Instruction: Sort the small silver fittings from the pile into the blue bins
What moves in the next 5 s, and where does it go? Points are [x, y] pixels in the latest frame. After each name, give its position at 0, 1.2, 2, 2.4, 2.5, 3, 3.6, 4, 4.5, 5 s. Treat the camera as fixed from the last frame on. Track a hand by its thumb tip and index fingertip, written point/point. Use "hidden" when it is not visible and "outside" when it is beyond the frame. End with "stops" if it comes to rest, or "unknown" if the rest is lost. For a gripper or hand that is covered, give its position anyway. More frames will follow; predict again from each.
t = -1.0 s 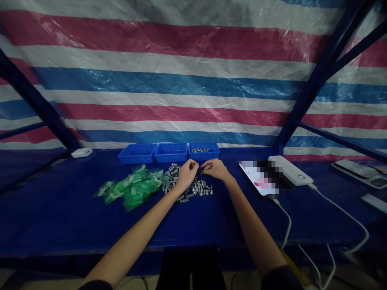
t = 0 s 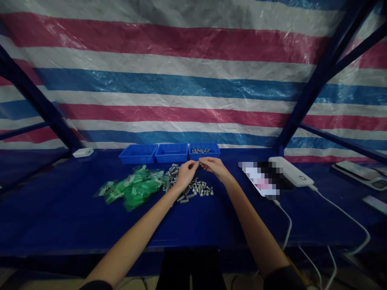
small silver fitting: hidden hidden [197, 175] [197, 175] [197, 175] [197, 173] [196, 161] [195, 161] [203, 160] hidden
left hand: [199, 162]/[200, 165] [191, 162]/[194, 160] [193, 164]/[196, 162] [194, 164]/[197, 163] [194, 165]/[197, 163] [195, 166]/[197, 164] [196, 160]/[194, 168] [195, 160]/[197, 167] [192, 159]/[195, 163] [191, 160]/[194, 162]
right hand: [200, 159]/[199, 161] [196, 184]/[192, 177] [197, 177]/[195, 175] [197, 178]/[195, 176] [197, 179]/[195, 176] [199, 178]/[196, 174] [197, 167]/[195, 158] [197, 162]/[194, 159] [203, 160]/[203, 161] [197, 170]/[195, 164]

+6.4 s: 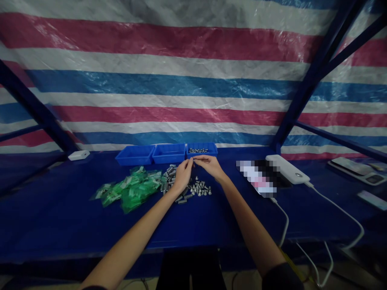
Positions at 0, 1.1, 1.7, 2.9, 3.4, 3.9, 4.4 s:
small silver fitting: [193, 160] [203, 161] hidden hidden hidden hidden hidden
small silver fitting: hidden hidden [193, 173] [193, 161] [193, 160] [192, 160] [201, 161]
right hand: [195, 161]/[193, 158] [204, 162]/[202, 160] [195, 176]/[193, 173] [196, 164]/[193, 161] [192, 165]/[191, 160] [194, 161]/[191, 158] [201, 160]/[201, 161]

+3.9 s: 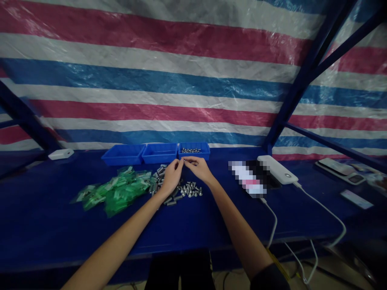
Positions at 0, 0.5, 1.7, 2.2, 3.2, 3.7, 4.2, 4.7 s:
small silver fitting: [183, 160] [193, 162] hidden hidden hidden hidden hidden hidden
small silver fitting: hidden hidden [187, 174] [188, 156] [185, 160] [182, 157] [183, 160] [193, 156]
left hand: [183, 160]/[182, 169] [181, 160]/[183, 166] [179, 160]/[182, 165] [184, 160]/[185, 168] [185, 161]/[186, 160] [182, 158]/[182, 157] [183, 159]/[184, 159] [190, 167]/[192, 168]
right hand: [185, 162]/[182, 159] [193, 161]/[193, 162] [188, 177]/[185, 174] [188, 156]/[187, 156] [187, 161]/[183, 159] [184, 162]/[184, 153] [182, 163]/[182, 158] [192, 157]/[192, 156]

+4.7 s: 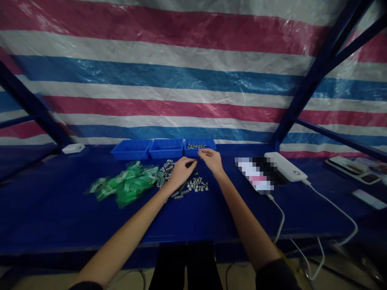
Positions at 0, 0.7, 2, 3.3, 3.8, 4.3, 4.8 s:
small silver fitting: hidden [199, 174] [193, 155] [202, 146] hidden hidden hidden
left hand: [196, 162]/[198, 163] [200, 174]/[199, 174] [192, 156]/[193, 153] [187, 159]/[191, 156] stops
right hand: [198, 153]/[198, 151] [200, 153]/[197, 149] [194, 154]/[192, 156] [201, 148]/[201, 145] [189, 185]/[183, 177] [191, 176]/[186, 175] [192, 173]/[189, 171]

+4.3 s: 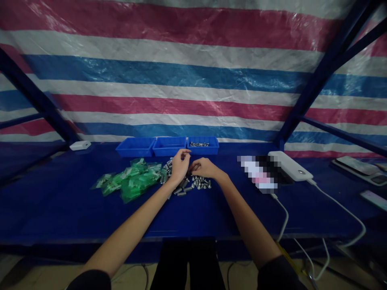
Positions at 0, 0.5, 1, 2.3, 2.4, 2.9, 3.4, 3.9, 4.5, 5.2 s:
small silver fitting: hidden [191, 168] [194, 167] [202, 148] [203, 148] hidden hidden hidden hidden hidden
small silver fitting: hidden hidden hidden hidden hidden [201, 175] [198, 157] [192, 155] [195, 152] [206, 150]
left hand: [187, 155]/[191, 152] [188, 155]/[191, 152] [189, 155]/[192, 154] [204, 166]/[203, 167] [205, 173]/[203, 172] [200, 177]/[202, 177] [198, 161]/[198, 158] [193, 150]/[190, 152] [195, 153]/[197, 155] [207, 177]/[206, 175]
right hand: [194, 173]/[189, 172] [194, 170]/[191, 169] [195, 170]/[194, 167] [200, 148]/[200, 150] [202, 148]/[202, 150] [202, 147]/[203, 140] [199, 151]/[196, 153] [193, 157]/[191, 155] [196, 152]/[195, 151] [204, 149]/[204, 148]

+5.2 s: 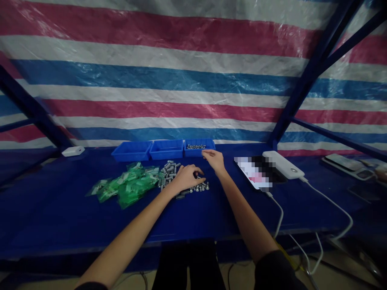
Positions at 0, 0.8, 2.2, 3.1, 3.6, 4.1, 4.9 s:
small silver fitting: hidden [201, 171] [191, 156] hidden hidden hidden hidden
left hand: [205, 179]/[204, 176] [203, 171]/[201, 172] [192, 156]/[193, 156] [201, 172]/[201, 172] [201, 176]/[202, 177] [204, 180]/[199, 180] [193, 164]/[192, 166]
right hand: [202, 152]/[201, 151] [199, 151]/[196, 150] [200, 148]/[199, 143] [199, 155]/[196, 153] [198, 160]/[195, 158] [198, 160]/[194, 157] [192, 160]/[192, 165]

